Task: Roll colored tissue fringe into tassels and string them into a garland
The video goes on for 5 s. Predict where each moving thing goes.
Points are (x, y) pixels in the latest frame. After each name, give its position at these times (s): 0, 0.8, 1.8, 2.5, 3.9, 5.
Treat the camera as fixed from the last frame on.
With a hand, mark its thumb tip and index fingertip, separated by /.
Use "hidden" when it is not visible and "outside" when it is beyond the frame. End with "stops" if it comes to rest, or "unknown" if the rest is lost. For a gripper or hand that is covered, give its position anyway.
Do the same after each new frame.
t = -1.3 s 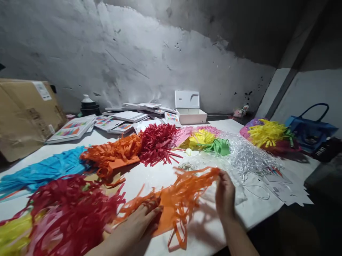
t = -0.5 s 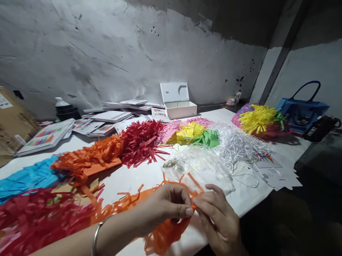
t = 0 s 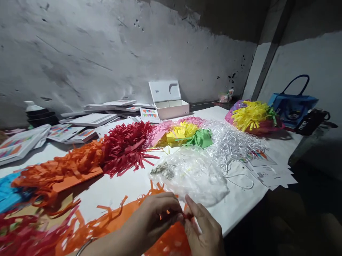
orange tissue fringe tassel: (174, 240) (198, 213) outside outside outside outside
left hand: (184, 215)/(181, 222) (193, 170)/(194, 172) outside outside outside outside
right hand: (185, 219)/(181, 204) (205, 178)/(203, 184) outside outside outside outside

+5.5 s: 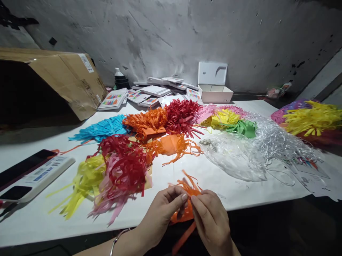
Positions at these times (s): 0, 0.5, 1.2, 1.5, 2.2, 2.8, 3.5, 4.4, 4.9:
orange tissue fringe tassel: (185, 205) (185, 208) (177, 199) (154, 207) (113, 154) stops
orange tissue fringe sheet: (170, 144) (170, 144) (170, 144) (170, 144) (168, 156) (184, 180) (183, 187) (183, 186) (181, 191)
left hand: (189, 194)/(186, 202) (187, 199)/(187, 205) (176, 203)/(172, 208) (147, 189)/(148, 195) (162, 163)/(167, 153) (170, 191)/(183, 189) (173, 198)/(180, 197) (171, 182)/(175, 179) (167, 191)/(174, 191)
right hand: (196, 207)/(190, 198) (195, 204)/(190, 207) (185, 206)/(179, 210) unknown

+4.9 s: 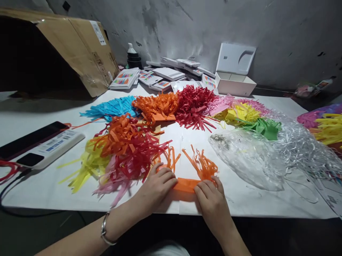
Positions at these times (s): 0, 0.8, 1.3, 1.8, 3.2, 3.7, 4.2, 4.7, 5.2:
orange tissue fringe sheet: (186, 185) (186, 186) (185, 184) (181, 190) (183, 195) (185, 198) (188, 197) (187, 201) (191, 218)
left hand: (172, 183)/(179, 185) (176, 187)/(175, 191) (178, 176)/(174, 181) (178, 187)/(178, 193) (178, 194)/(178, 199) (179, 194)/(176, 199) (181, 195)/(181, 198) (186, 198)/(188, 203) (203, 208)/(200, 210)
right hand: (199, 191)/(193, 193) (199, 192)/(196, 194) (196, 188)/(192, 184) (187, 193)/(184, 195) (189, 195)/(189, 201) (198, 199)/(194, 205) (198, 197)/(194, 200) (193, 202)/(188, 201) (203, 210)/(201, 198)

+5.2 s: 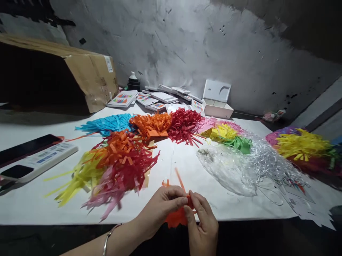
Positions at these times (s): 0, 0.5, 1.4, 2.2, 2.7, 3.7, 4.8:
orange tissue fringe sheet: (181, 210) (187, 208) (212, 194) (212, 195) (209, 200) (180, 230) (178, 230)
left hand: (190, 200)/(188, 206) (208, 194)/(201, 198) (229, 166)/(228, 170) (234, 165)/(235, 168) (226, 176)/(221, 177) (188, 214)/(188, 216) (186, 219)/(187, 218)
right hand: (190, 207)/(188, 194) (208, 203)/(199, 207) (233, 180)/(228, 181) (234, 180)/(229, 181) (226, 182)/(218, 186) (192, 219)/(187, 229) (192, 222)/(185, 229)

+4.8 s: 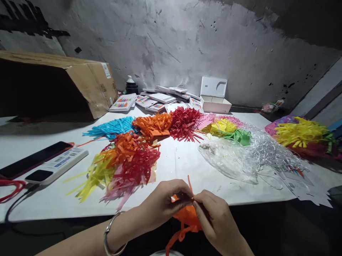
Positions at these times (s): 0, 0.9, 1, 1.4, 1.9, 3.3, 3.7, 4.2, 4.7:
orange tissue fringe sheet: (186, 215) (117, 183) (109, 176) (137, 166) stops
stack of blue tissue fringe: (111, 128) (111, 128) (111, 128) (114, 128) (123, 127) (176, 155) (176, 162) (178, 170) (179, 171)
left hand: (191, 201)/(192, 201) (146, 171)/(147, 178) (139, 168)/(141, 174) (122, 130)/(123, 130) (122, 126)/(121, 123) (169, 136)/(167, 134) (168, 157)/(175, 153) (182, 171)/(181, 164) (180, 171)/(180, 166)
right hand: (197, 204)/(192, 210) (159, 178)/(159, 184) (153, 175)/(155, 180) (126, 131)/(126, 130) (139, 130)/(141, 128) unknown

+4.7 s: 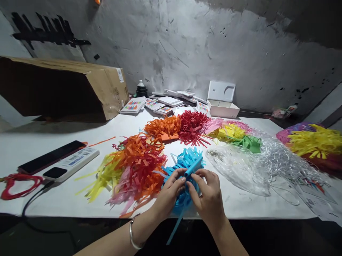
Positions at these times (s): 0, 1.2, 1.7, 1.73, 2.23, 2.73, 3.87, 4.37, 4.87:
stack of blue tissue fringe: (186, 176) (187, 174) (187, 174) (187, 173) (184, 172) (183, 172) (128, 113) (133, 128) (133, 128)
blue tissue fringe sheet: hidden hidden hidden hidden hidden hidden (204, 160) (196, 168) (208, 172)
left hand: (188, 177)/(187, 172) (190, 176)/(189, 168) (183, 180)/(190, 168) (182, 179)/(190, 167) (184, 170)/(192, 168) (184, 170)/(188, 170) (132, 117)/(131, 115) (188, 158)/(190, 143) (205, 170)/(207, 158)
right hand: (193, 182)/(189, 177) (198, 176)/(195, 177) (199, 175)/(192, 170) (200, 175)/(192, 170) (200, 168)/(198, 169) (206, 167)/(207, 153) (210, 158)/(208, 148) (209, 163)/(203, 157) (226, 175)/(218, 163)

